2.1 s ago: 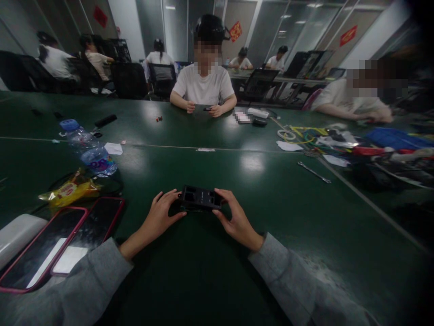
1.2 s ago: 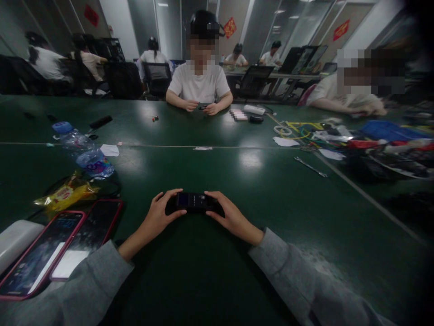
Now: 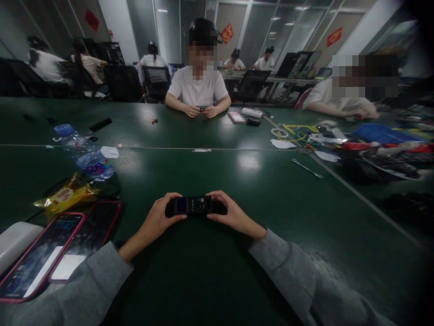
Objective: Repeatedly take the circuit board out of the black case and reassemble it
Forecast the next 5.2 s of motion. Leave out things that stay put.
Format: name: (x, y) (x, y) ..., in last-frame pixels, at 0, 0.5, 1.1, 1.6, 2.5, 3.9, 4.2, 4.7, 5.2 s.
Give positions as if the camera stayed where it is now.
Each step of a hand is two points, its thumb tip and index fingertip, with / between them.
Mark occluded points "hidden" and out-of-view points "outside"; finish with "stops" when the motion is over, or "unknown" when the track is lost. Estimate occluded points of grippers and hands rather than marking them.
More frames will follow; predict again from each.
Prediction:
black plastic case: (193, 206) (192, 206) (192, 208) (194, 207) (194, 207) (201, 193) (212, 179) (200, 187) (200, 188)
right hand: (209, 217)/(208, 196) (211, 211)/(208, 195) (208, 220)/(206, 195) (210, 218)/(208, 195) (206, 218)/(206, 198) (213, 204)/(216, 187) (217, 190)/(222, 177) (209, 196)/(210, 181) (209, 199)/(208, 182)

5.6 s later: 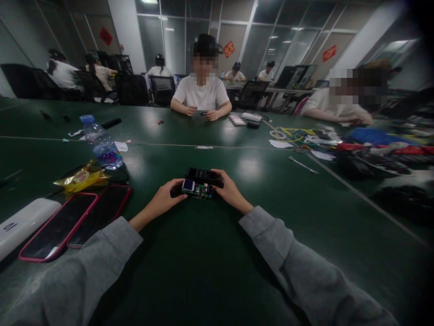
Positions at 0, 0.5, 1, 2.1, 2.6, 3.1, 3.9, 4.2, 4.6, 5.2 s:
black plastic case: (203, 176) (206, 174) (210, 170) (198, 185) (196, 191) (195, 193) (197, 195) (197, 195) (196, 193) (196, 191)
left hand: (186, 197)/(187, 181) (186, 197)/(187, 182) (186, 197)/(186, 182) (187, 197)/(184, 178) (188, 200)/(186, 178) (190, 203)/(189, 185) (191, 207)/(191, 185) (191, 207)/(191, 185) (191, 203)/(190, 184) (190, 200)/(189, 183)
right hand: (212, 186)/(211, 171) (212, 184)/(215, 170) (216, 181)/(222, 167) (209, 196)/(210, 178) (208, 201)/(207, 184) (208, 196)/(207, 182) (208, 198)/(208, 185) (208, 198)/(209, 186) (208, 195)/(208, 183) (205, 203)/(204, 185)

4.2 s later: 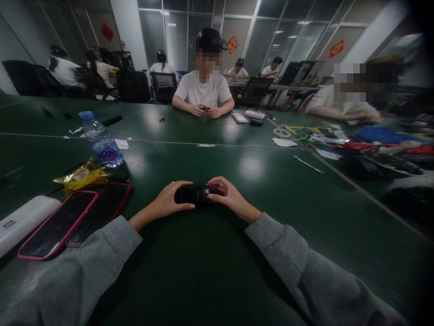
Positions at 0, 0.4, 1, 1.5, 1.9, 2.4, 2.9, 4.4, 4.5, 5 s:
black plastic case: (198, 194) (197, 192) (196, 190) (196, 190) (197, 188) (196, 190) (195, 192) (196, 185) stops
left hand: (192, 207)/(192, 184) (191, 202)/(191, 183) (190, 199)/(190, 182) (189, 200)/(190, 181) (188, 198)/(189, 179) (189, 198)/(189, 182) (191, 202)/(190, 183) (186, 197)/(185, 175) stops

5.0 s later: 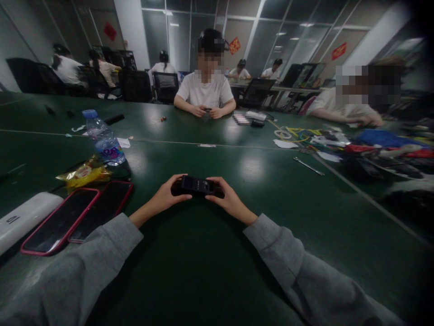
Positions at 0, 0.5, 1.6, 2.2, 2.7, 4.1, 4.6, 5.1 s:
black plastic case: (197, 186) (197, 188) (201, 186) (200, 187) (199, 186) (217, 172) (216, 174) (213, 175)
left hand: (189, 196)/(188, 175) (189, 194)/(190, 178) (189, 189)/(186, 172) (187, 182)/(194, 181) (185, 179)/(194, 181) (190, 186)/(195, 182) (193, 197)/(192, 185) (192, 199)/(192, 180)
right hand: (208, 198)/(208, 180) (209, 198)/(208, 181) (215, 186)/(214, 180) (214, 184)/(211, 181) (214, 184)/(210, 180) (221, 179)/(227, 169) (219, 182)/(224, 171) (217, 183)/(221, 172)

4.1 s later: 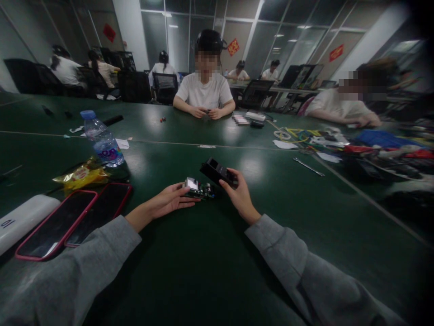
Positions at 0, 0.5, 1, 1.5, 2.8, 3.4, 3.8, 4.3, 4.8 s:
black plastic case: (217, 173) (216, 175) (213, 176) (211, 179) (202, 180) stops
left hand: (190, 188)/(195, 183) (193, 199)/(191, 186) (192, 201)/(192, 181) (190, 201)/(191, 179) (192, 199)/(189, 176) (191, 198)/(191, 178) (191, 198)/(191, 177) (192, 198)/(190, 179) (192, 200)/(187, 175)
right hand: (221, 180)/(227, 170) (219, 183)/(224, 172) (217, 184)/(221, 173) (217, 187)/(219, 173) (216, 191)/(212, 174) (214, 190)/(214, 173) (207, 203)/(210, 174) stops

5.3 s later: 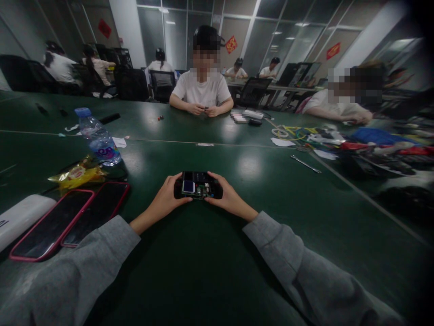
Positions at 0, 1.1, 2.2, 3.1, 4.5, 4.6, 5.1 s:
black plastic case: (199, 177) (200, 176) (200, 181) (197, 187) (197, 192) (196, 192) (203, 188)
left hand: (190, 199)/(184, 174) (190, 198)/(184, 172) (190, 198)/(185, 174) (191, 199)/(185, 174) (188, 189)/(189, 182) stops
right hand: (208, 200)/(209, 172) (215, 182)/(211, 177) (210, 192)/(215, 184) (206, 198)/(206, 180) (210, 192)/(207, 180) (210, 191)/(208, 179) (216, 184)/(214, 175)

